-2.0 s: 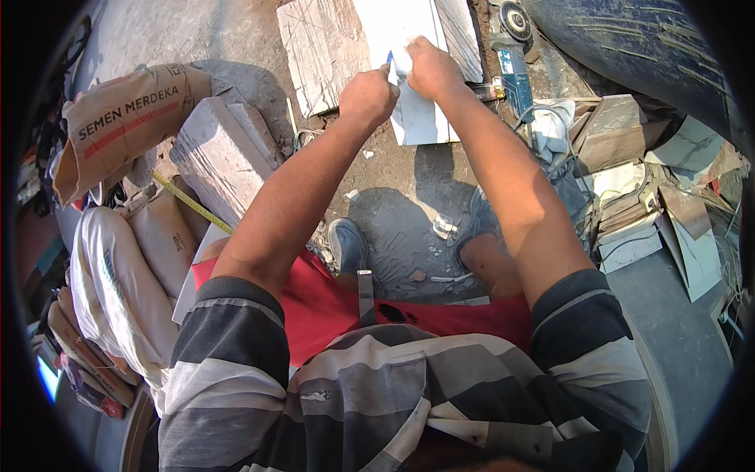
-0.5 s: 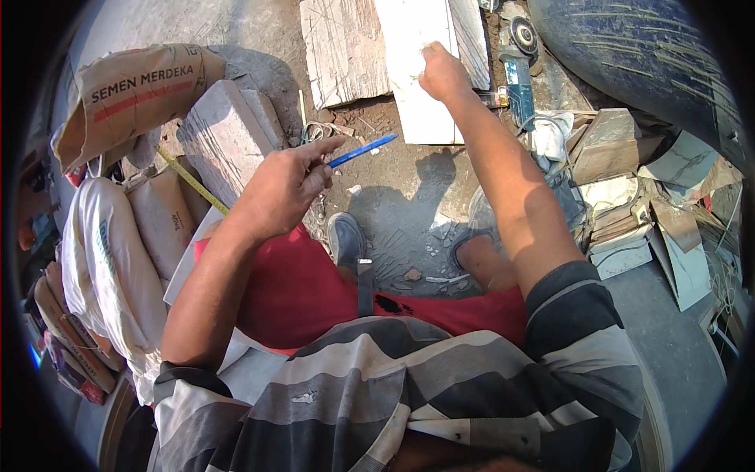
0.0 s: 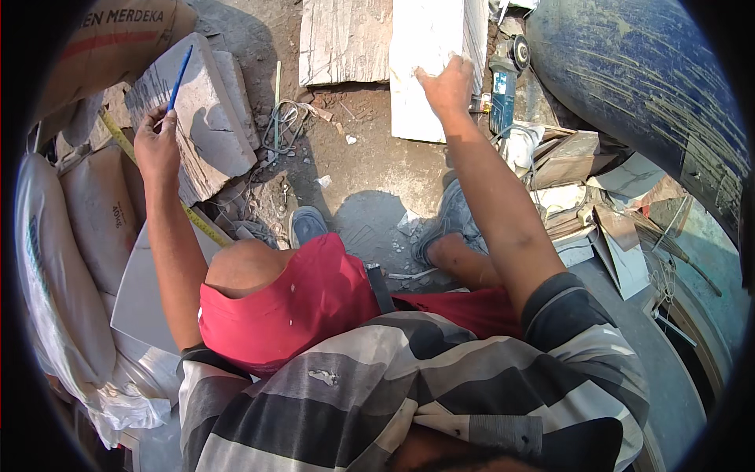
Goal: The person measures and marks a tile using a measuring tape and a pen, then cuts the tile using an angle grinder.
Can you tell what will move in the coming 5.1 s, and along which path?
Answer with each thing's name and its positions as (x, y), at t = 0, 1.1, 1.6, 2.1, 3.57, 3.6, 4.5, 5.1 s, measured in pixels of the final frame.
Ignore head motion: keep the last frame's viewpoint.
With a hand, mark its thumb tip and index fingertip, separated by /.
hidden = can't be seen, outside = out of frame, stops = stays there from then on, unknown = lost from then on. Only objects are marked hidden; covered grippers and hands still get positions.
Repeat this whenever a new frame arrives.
blue pen: (179, 79) (188, 88) (174, 100) (162, 116) (164, 122) stops
narrow white marble tile strip: (444, 59) (302, 90) (303, 136) (318, 136) (321, 142) stops
wide white marble tile with gold veins: (415, 45) (415, 45) (415, 45) (415, 45) (415, 45) (415, 45) (460, 38) (557, 46)
left hand: (170, 110)/(171, 109) (194, 123)/(183, 109) (186, 129)/(172, 116) (173, 144)/(161, 138) (360, 34)/(352, 18) (370, 43)/(361, 26) (419, 44)/(411, 29) outside
right hand: (419, 72)/(453, 56) (303, 141)/(332, 83) (310, 181)/(317, 132) (314, 171)/(322, 130) (469, 107)/(471, 104) (470, 107)/(470, 106) (505, 102)/(492, 88) unknown

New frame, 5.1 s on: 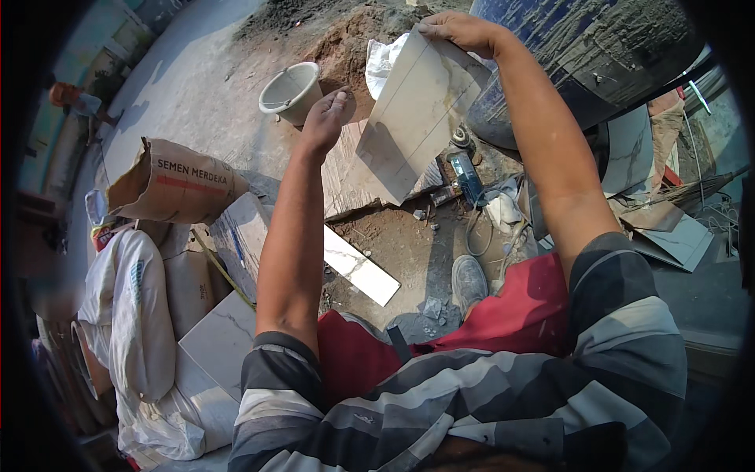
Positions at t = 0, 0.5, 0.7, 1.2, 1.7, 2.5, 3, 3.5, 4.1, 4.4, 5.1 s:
wide white marble tile with gold veins: (419, 114) (419, 150) (410, 180) (393, 171) (388, 168) (390, 164) (392, 174) stops
blue angle grinder: (464, 168) (464, 168) (464, 168) (461, 164) (461, 165) (462, 162) (472, 172) (468, 182) (474, 179) (470, 175) (469, 187)
yellow measuring tape: (230, 278) (230, 278) (230, 278) (230, 278) (230, 278) (230, 278) (230, 278) (230, 278) (236, 290) (253, 318) (290, 288)
left hand: (344, 94)/(351, 91) (385, 174)/(397, 176) (381, 192)/(392, 197) (376, 191)/(384, 188) (377, 188)/(373, 200) (408, 221)/(407, 219) (403, 229)/(390, 230) (434, 238)/(430, 237) (228, 264)/(220, 272) (219, 271)/(212, 279) (288, 258)/(296, 264)
right hand: (414, 27)/(418, 39) (387, 44)/(394, 45) (425, 69)/(427, 68) (464, 186)/(477, 171) (462, 187)/(478, 175) (462, 183)/(473, 171) (476, 191)/(469, 176) (472, 199)/(462, 188) (470, 192)/(480, 185) (468, 194)/(484, 185) (436, 246)/(441, 241)

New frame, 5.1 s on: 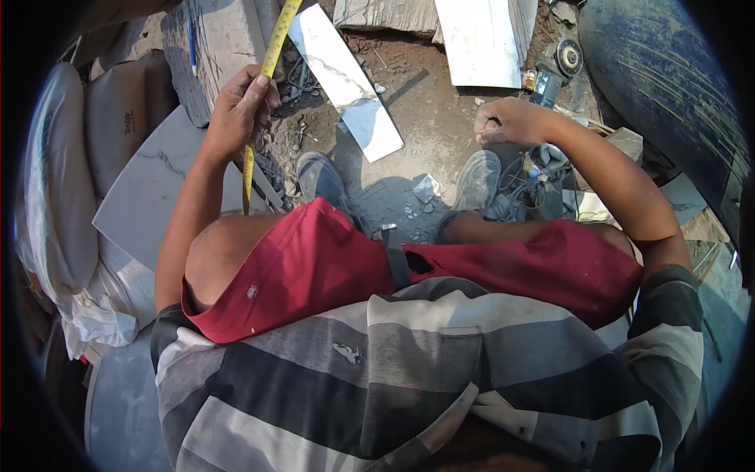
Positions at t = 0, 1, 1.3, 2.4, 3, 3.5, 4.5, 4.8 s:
narrow white marble tile strip: (343, 83) (343, 83) (343, 83) (343, 83) (343, 83) (344, 82) (387, 101) (416, 86)
yellow measuring tape: (254, 124) (344, 126) (351, 131) (357, 140) (360, 140) (359, 127) (308, 82) (316, 76)
left hand: (264, 77)/(275, 85) (336, 129)/(334, 139) (342, 133)/(341, 143) (350, 143)/(350, 154) (351, 144)/(351, 153) (350, 132)/(349, 142) (304, 89)/(308, 100) (313, 87)/(317, 97)
right hand: (483, 140)/(488, 134) (402, 125)/(401, 112) (400, 124)/(400, 111) (404, 123)/(399, 114) (406, 124)/(402, 115) (407, 124)/(406, 115) (498, 148)/(490, 138) (529, 142)/(524, 132)

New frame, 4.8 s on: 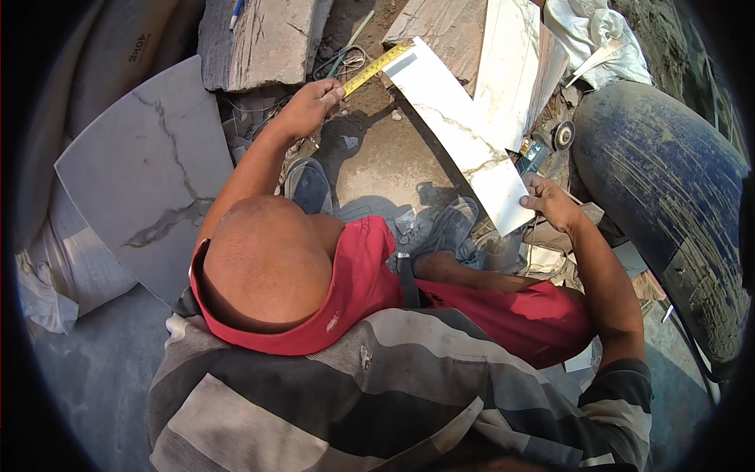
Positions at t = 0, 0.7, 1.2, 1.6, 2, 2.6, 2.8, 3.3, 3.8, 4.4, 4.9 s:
narrow white marble tile strip: (460, 135) (458, 136) (459, 128) (459, 127) (452, 65) (429, 51) (434, 53) (436, 57) (385, 71) (368, 84) (375, 104)
yellow measuring tape: (353, 84) (360, 86) (373, 88) (370, 85) (392, 125) (379, 127) (384, 128) (387, 135) (357, 172) (298, 157) (291, 132)
left hand: (343, 93)/(342, 104) (350, 91)/(347, 103) (356, 95)/(354, 106) (357, 89)/(355, 103) (390, 127)/(379, 142) (380, 129)/(372, 142) (380, 129)/(372, 140) (384, 136)/(374, 147) (362, 167)/(351, 174) (312, 155)/(308, 151) (312, 149)/(318, 136)
right hand: (519, 202)/(515, 192) (522, 203)/(518, 194) (529, 201)/(526, 194) (526, 198)/(523, 190) (481, 111)/(473, 98) (456, 96)/(448, 82) (464, 98)/(455, 85) (464, 98)/(458, 87) (417, 137)/(414, 129) (377, 154)/(376, 144) (389, 165)/(397, 163)

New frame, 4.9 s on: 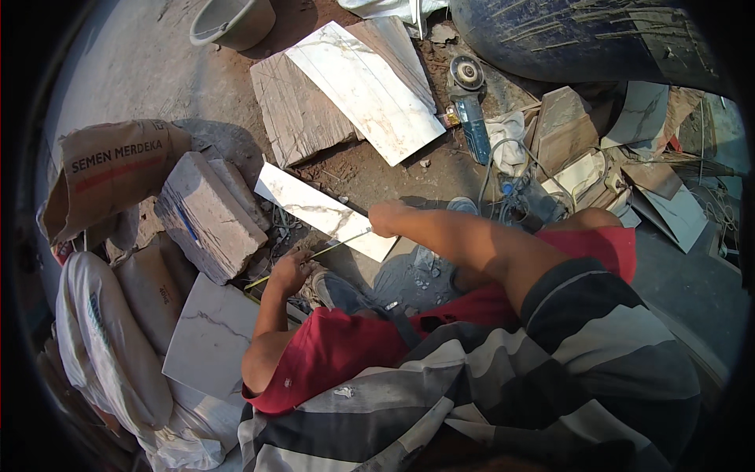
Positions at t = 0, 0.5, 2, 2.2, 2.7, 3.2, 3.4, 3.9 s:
blue angle grinder: (471, 112) (470, 113) (477, 14) outside (454, 20) (434, 34) (428, 29) (416, 44)
yellow measuring tape: (313, 255) (287, 221) stops
left hand: (312, 268)/(311, 256) (360, 187)/(358, 188) (522, 114)/(468, 62) (538, 102)/(482, 46) (506, 94)/(450, 73) (489, 97)/(460, 63) (485, 108)/(475, 73) (408, 112)/(403, 115)
right hand: (375, 231)/(383, 223) (473, 116)/(490, 110) (467, 17)/(449, 5) outside outside (430, 32)/(428, 45) (411, 50)/(419, 40) (406, 73)/(430, 39)

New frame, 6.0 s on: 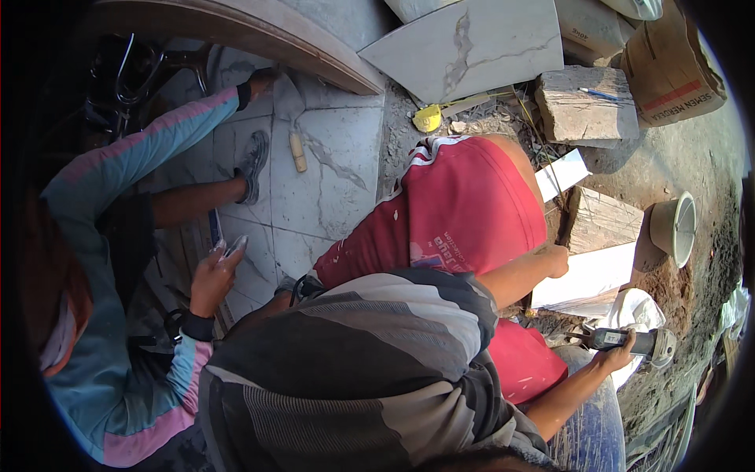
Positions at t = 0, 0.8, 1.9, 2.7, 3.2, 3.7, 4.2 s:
blue angle grinder: (625, 341) (597, 373) (601, 336) (590, 329) (599, 326) (613, 289) (620, 271)
left hand: (234, 253)/(248, 246) (645, 216)/(656, 212) unknown
right hand: (633, 331)/(633, 330) (585, 362)/(595, 367) (591, 331)/(594, 343) (584, 321)/(587, 333) (592, 318)/(595, 332) (602, 282)/(607, 300) (604, 268)/(611, 281)

